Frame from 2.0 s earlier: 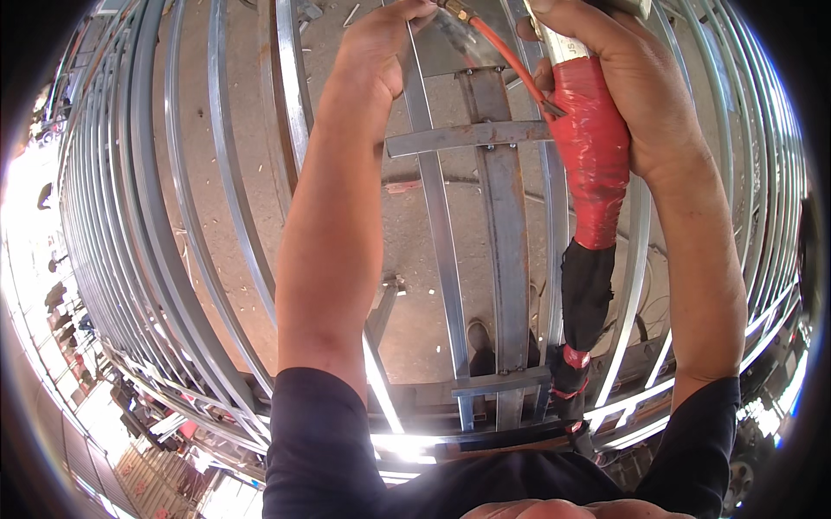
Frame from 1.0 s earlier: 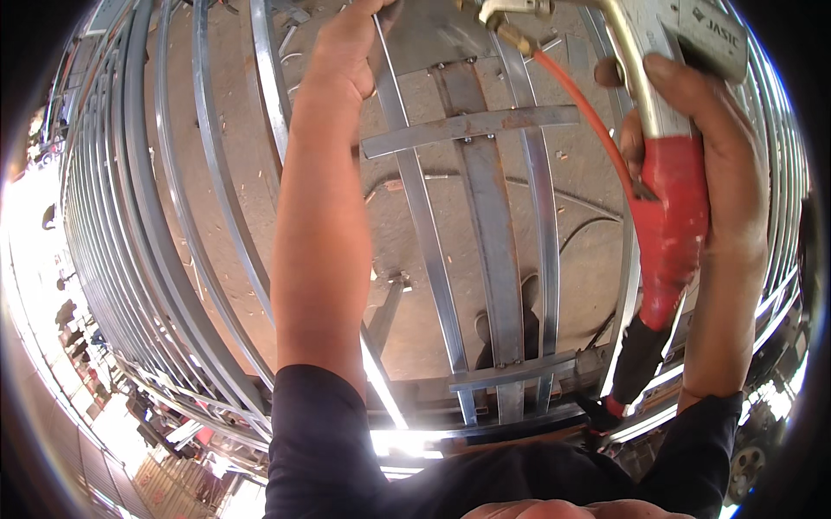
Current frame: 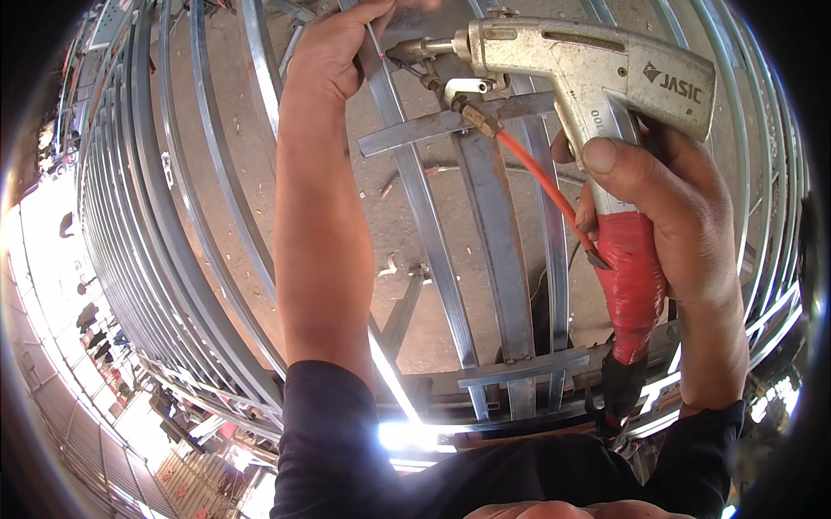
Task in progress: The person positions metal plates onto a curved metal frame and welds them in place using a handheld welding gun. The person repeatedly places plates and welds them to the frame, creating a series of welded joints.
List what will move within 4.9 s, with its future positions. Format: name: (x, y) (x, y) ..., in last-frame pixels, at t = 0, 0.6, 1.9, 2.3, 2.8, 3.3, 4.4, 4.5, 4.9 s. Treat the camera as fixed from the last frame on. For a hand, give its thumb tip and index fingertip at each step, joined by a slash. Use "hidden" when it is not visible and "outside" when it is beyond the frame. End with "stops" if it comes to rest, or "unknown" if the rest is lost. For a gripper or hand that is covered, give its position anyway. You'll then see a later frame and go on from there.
welding gun with red taped handle: (605, 136) (598, 142) (599, 141) (603, 145) (734, 213) (715, 415) outside outside outside
steel spacing jig with two crossbars: (497, 240) (497, 240) (497, 240) (497, 240) (497, 240) (496, 262) (326, 516) (326, 515) (311, 510)
left hand: (383, 0)/(393, 3) (376, 2)/(385, 8) (384, 4)/(396, 14) (379, 12)/(389, 18) outside/(354, 3) (529, 276)/(460, 230) (350, 512)/(335, 507) (350, 512)/(339, 508) (325, 506)/(317, 504)
right hand: (595, 151)/(577, 123) (592, 157)/(576, 132) (589, 151)/(574, 137) (591, 156)/(578, 148) (745, 222)/(701, 166) (702, 427)/(701, 382) outside outside outside

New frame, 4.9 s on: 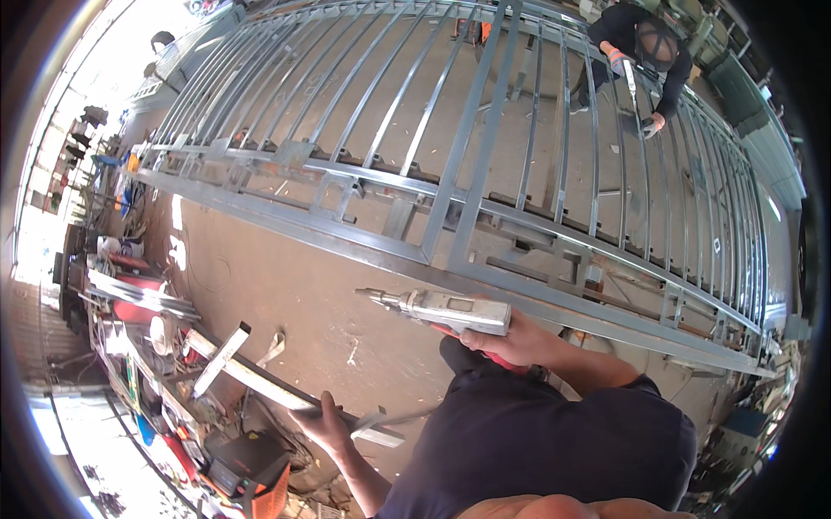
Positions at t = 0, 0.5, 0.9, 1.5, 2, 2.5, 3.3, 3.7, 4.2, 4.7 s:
welding gun with red taped handle: (454, 315) (325, 196) (218, 130) (340, 108) (455, 163) (456, 180) (465, 171) stops
steel spacing jig with two crossbars: (286, 393) (208, 254) (183, 194) (210, 171) (248, 147) (269, 137) (252, 132) (279, 99) (334, 105) (336, 109)
rectangular galvanized metal plate: (293, 153) (293, 153) (293, 153) (293, 153) (293, 153) (293, 153) (293, 153) (287, 157) (337, 185) (341, 152)
left hand: (324, 394)/(291, 395) (240, 274)/(218, 270) (202, 207)/(191, 204) (221, 190)/(215, 183) (257, 170)/(250, 163) (276, 158)/(265, 147) (261, 145)/(256, 146) (287, 105)/(284, 103) (338, 112)/(331, 108) (339, 117)/(333, 112)
right hand: (463, 340)/(454, 317) (319, 213)/(325, 198) (210, 141)/(225, 133) (335, 95)/(347, 104) (463, 155)/(454, 163) (466, 171)/(455, 179) (364, 163)/(380, 155) (304, 168)/(313, 164) (343, 189)/(351, 194) (350, 155)/(354, 161)

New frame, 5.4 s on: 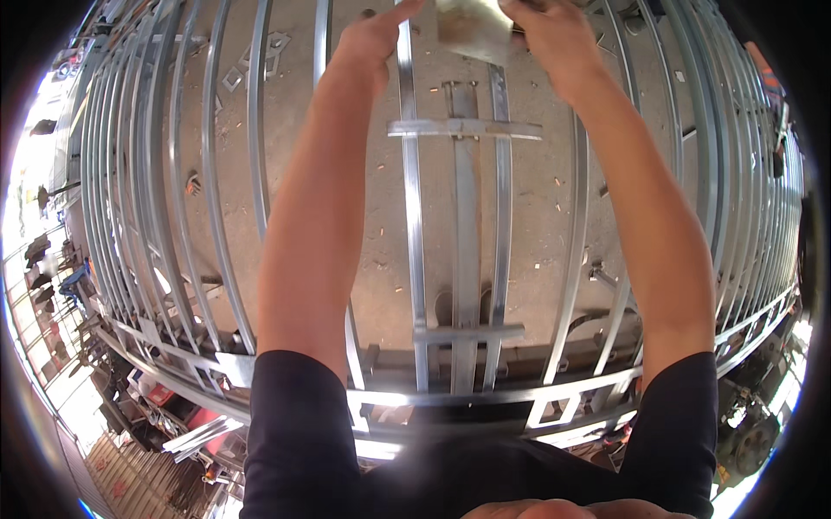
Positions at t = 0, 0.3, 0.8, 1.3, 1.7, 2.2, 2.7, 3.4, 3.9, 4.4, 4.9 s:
welding gun with red taped handle: (685, 325) (685, 325) (685, 325) (685, 325) (685, 325) (679, 343) (677, 278) (593, 59) (543, 78) (539, 77) (534, 77)
rectangular galvanized metal plate: (473, 26) (451, 49) (451, 53) (446, 54) (432, 43) (440, 46) (449, 42) (450, 46) (445, 54) stops
left hand: (409, 13)/(399, 16) (432, 22)/(440, 28) (430, 30)/(433, 34) (421, 30)/(428, 34) (379, 29)/(386, 33) (412, 32)/(410, 33) (432, 29)/(428, 30) stops
right hand: (501, 2)/(507, 2) (478, 22)/(493, 12) (469, 38)/(476, 38) (467, 41)/(468, 39) (718, 239)/(728, 228) (667, 361)/(675, 351) (718, 423)/(738, 406) (563, 27)/(557, 22) (522, 49)/(510, 54) (515, 49)/(508, 51) (498, 45)/(505, 39)

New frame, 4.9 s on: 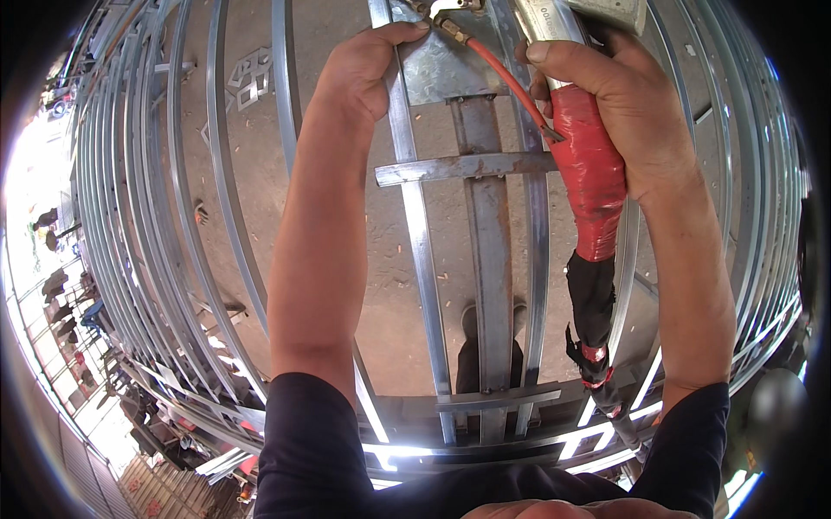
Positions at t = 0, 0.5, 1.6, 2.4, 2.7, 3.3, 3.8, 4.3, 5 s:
welding gun with red taped handle: (571, 80) (572, 80) (658, 118) (606, 204) (606, 199) (614, 199) (623, 200) (675, 223) (669, 473)
left hand: (417, 26)/(424, 26) (418, 27)/(426, 25) (415, 31)/(420, 35) (398, 17)/(408, 28) (397, 18)/(408, 34) (393, 24)/(399, 40) (392, 12)/(402, 28) (387, 2)/(403, 17) (514, 319)/(459, 265)
right hand: (527, 41)/(531, 29) (544, 50)/(564, 23) (638, 121)/(623, 83) (595, 241)/(574, 201) (590, 238)/(573, 210) (590, 237)/(580, 204) (593, 241)/(586, 199) (656, 274)/(639, 204) (642, 484)/(654, 473)

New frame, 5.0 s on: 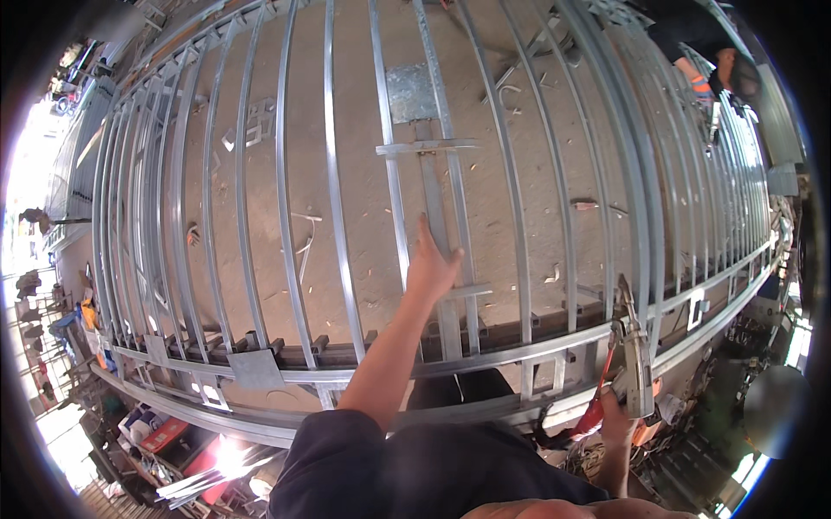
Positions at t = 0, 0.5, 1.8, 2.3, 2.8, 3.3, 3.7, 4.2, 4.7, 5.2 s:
welding gun with red taped handle: (632, 383) (583, 477) (157, 504) (131, 488) (120, 488) outside (366, 374) (401, 348) (376, 343) (380, 347)
steel spacing jig with two crossbars: (438, 227) (311, 351) hidden hidden (123, 416) (128, 395) (161, 392) (175, 380) (170, 332) (204, 267)
rectangular galvanized metal plate: (256, 368) (256, 368) (256, 368) (256, 368) (256, 368) (256, 368) (256, 368) (256, 368) (256, 368) (273, 391)
left hand: (454, 250)/(417, 219) (344, 361)/(306, 327) (160, 427)/(153, 415) (137, 424)/(134, 416) (132, 417)/(126, 408) (147, 407)/(130, 388) (179, 405)/(157, 382) (191, 393)/(169, 371) (186, 349)/(172, 330) (207, 270)/(200, 249)
right hand: (606, 389)/(612, 377) (557, 473)/(565, 461) (174, 505)/(155, 487) (104, 501)/(94, 484) (132, 492)/(118, 470) (289, 516)/(298, 501) (368, 380)/(370, 366) (394, 344)/(401, 339) (367, 354)/(387, 335) (287, 399)/(292, 390)

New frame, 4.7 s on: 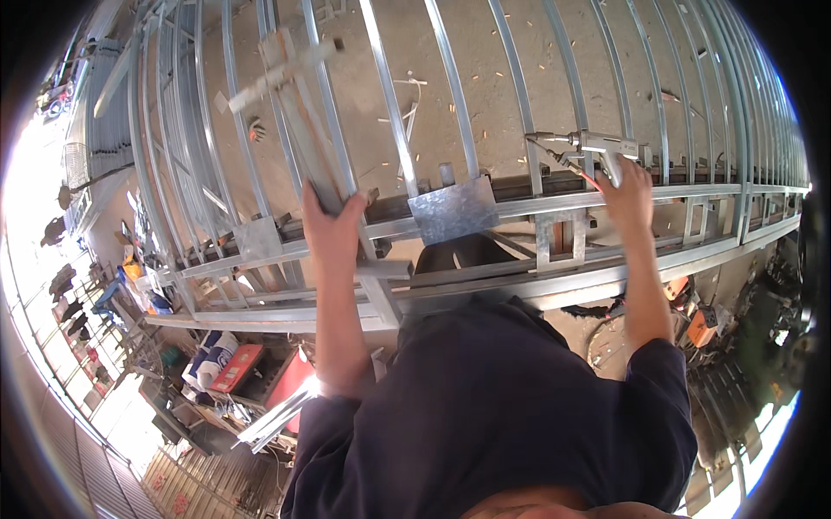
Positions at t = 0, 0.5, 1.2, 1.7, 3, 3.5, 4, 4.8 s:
steel spacing jig with two crossbars: (321, 175) (393, 73) (425, 74) (430, 75) (423, 60) stops
rectangular galvanized metal plate: (453, 210) (476, 235) (520, 226) (500, 68) outside stops
left hand: (360, 190)/(312, 179) (414, 66)/(383, 53) (445, 84)/(406, 71) (446, 87)/(404, 67) outside stops
right hand: (590, 175)/(607, 155) (498, 241)/(498, 231) (538, 233)/(540, 223) (532, 67)/(524, 69) outside outside outside (424, 18)/outside

